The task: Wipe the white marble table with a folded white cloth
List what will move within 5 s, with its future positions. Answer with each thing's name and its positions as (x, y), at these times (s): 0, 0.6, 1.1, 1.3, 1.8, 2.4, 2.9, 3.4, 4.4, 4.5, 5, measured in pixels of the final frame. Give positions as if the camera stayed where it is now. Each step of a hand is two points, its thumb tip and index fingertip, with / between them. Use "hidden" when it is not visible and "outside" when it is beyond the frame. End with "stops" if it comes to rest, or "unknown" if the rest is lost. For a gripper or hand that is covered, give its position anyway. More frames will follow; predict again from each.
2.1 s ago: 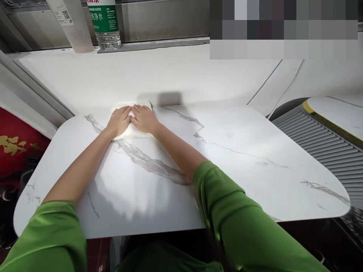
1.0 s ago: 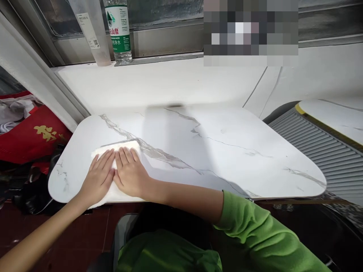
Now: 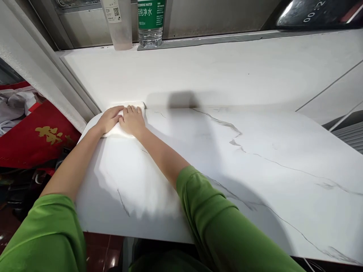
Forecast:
folded white cloth: (123, 119) (124, 128) (151, 190) (157, 190) (161, 128) (164, 118) (183, 151) (231, 190) (212, 117) (213, 119) (275, 183)
left hand: (121, 116)/(124, 108) (122, 126)/(125, 117) (148, 186)/(152, 163) (154, 186)/(160, 164) (158, 125)/(161, 117) (161, 115)/(164, 108) (183, 147)/(182, 134) (230, 184)/(227, 161) (211, 112)/(212, 104) (213, 114)/(213, 107) (290, 184)/(273, 159)
right hand: (122, 117)/(125, 109) (124, 127)/(125, 117) (149, 191)/(148, 166) (157, 192)/(154, 166) (165, 127)/(159, 118) (167, 115)/(162, 110) (190, 148)/(181, 135) (243, 189)/(227, 165) (217, 113)/(208, 106) (217, 116)/(209, 108) (291, 185)/(266, 160)

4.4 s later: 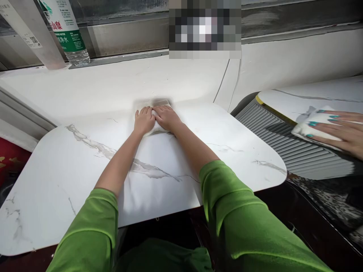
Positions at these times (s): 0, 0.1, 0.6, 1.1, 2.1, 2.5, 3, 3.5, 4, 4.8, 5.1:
folded white cloth: (154, 119) (155, 120) (193, 159) (223, 152) (189, 112) (187, 117) (185, 163) (175, 154) (162, 119) (159, 152) (151, 181)
left hand: (151, 115)/(153, 108) (151, 117)/(153, 110) (197, 158)/(190, 142) (225, 151)/(217, 135) (190, 105)/(187, 100) (190, 112)/(187, 105) (188, 159)/(186, 144) (176, 150)/(173, 136) (159, 114)/(159, 108) (158, 148)/(158, 136) (150, 179)/(152, 160)
right hand: (155, 115)/(151, 110) (156, 117)/(151, 111) (199, 158)/(186, 144) (230, 151)/(211, 136) (193, 104)/(185, 102) (193, 111)/(187, 106) (192, 157)/(185, 144) (180, 148)/(169, 135) (162, 113)/(155, 108) (162, 147)/(156, 135) (154, 177)/(148, 158)

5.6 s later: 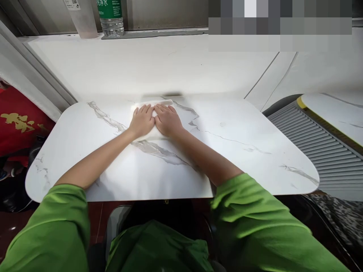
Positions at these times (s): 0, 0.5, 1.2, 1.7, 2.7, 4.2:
folded white cloth: (154, 120) (153, 107) (148, 156) (131, 159) (123, 115) (101, 111)
left hand: (151, 117)/(154, 108) (150, 104)/(152, 97) (147, 155)/(148, 140) (129, 158)/(133, 142) (120, 113)/(124, 105) (99, 107)/(103, 100)
right hand: (157, 115)/(153, 107) (156, 102)/(152, 96) (151, 153)/(148, 138) (133, 156)/(130, 141) (124, 111)/(124, 103) (101, 105)/(101, 102)

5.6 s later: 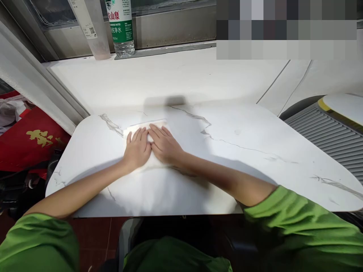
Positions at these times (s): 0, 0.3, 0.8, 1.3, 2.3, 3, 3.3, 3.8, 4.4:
folded white cloth: (149, 145) (150, 119) (152, 119) (178, 159) (186, 114) (197, 136) (243, 177) (260, 152) (225, 112)
left hand: (146, 141)/(148, 131) (147, 115)/(150, 109) (149, 116)/(151, 110) (177, 156)/(177, 143) (184, 108)/(185, 102) (197, 133)/(194, 121) (255, 182)/(242, 158) (265, 153)/(257, 135) (229, 108)/(227, 100)
right hand: (153, 141)/(147, 130) (154, 115)/(148, 109) (155, 116)/(149, 110) (181, 158)/(175, 143) (190, 107)/(181, 105) (203, 132)/(193, 122) (257, 177)/(239, 156) (270, 149)/(248, 134) (232, 107)/(219, 100)

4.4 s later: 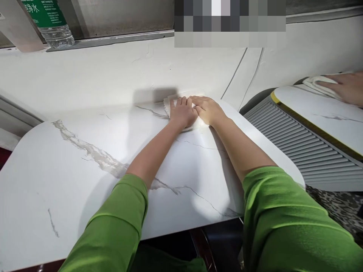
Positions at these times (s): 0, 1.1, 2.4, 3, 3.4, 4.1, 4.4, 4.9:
folded white cloth: (189, 112) (180, 184) (150, 120) (140, 185) (126, 186) (115, 122) (116, 123) (108, 174)
left hand: (191, 108)/(190, 99) (182, 185)/(182, 162) (147, 115)/(150, 107) (139, 184)/(142, 162) (125, 183)/(128, 162) (111, 116)/(116, 110) (112, 118)/(116, 110) (103, 169)/(110, 152)
right hand: (195, 107)/(184, 100) (187, 182)/(177, 159) (153, 112)/(148, 107) (143, 181)/(142, 158) (129, 183)/(127, 160) (115, 119)/(114, 110) (116, 121)/(115, 111) (107, 171)/(109, 152)

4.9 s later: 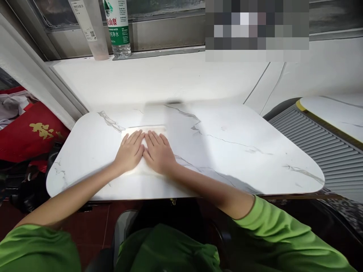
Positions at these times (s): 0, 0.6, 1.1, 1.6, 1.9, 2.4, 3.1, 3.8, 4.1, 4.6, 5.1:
folded white cloth: (143, 150) (125, 155) (121, 120) (121, 122) (121, 148) (145, 161) (154, 115) (190, 149) (220, 153) (212, 132) (207, 111)
left hand: (141, 145)/(145, 135) (122, 151)/(126, 139) (120, 115)/(124, 109) (119, 118)/(122, 112) (117, 145)/(120, 135) (142, 155)/(144, 144) (152, 109)/(154, 104) (191, 146)/(185, 132) (229, 151)/(218, 135) (221, 126)/(213, 116) (211, 105)/(206, 99)
right hand: (145, 147)/(145, 135) (125, 154)/(125, 141) (121, 116)/(122, 109) (121, 120)/(122, 112) (120, 147)/(121, 133) (146, 160)/(144, 144) (156, 110)/(152, 105) (195, 146)/(183, 135) (228, 149)/(213, 138) (221, 127)/(208, 119) (212, 107)/(204, 101)

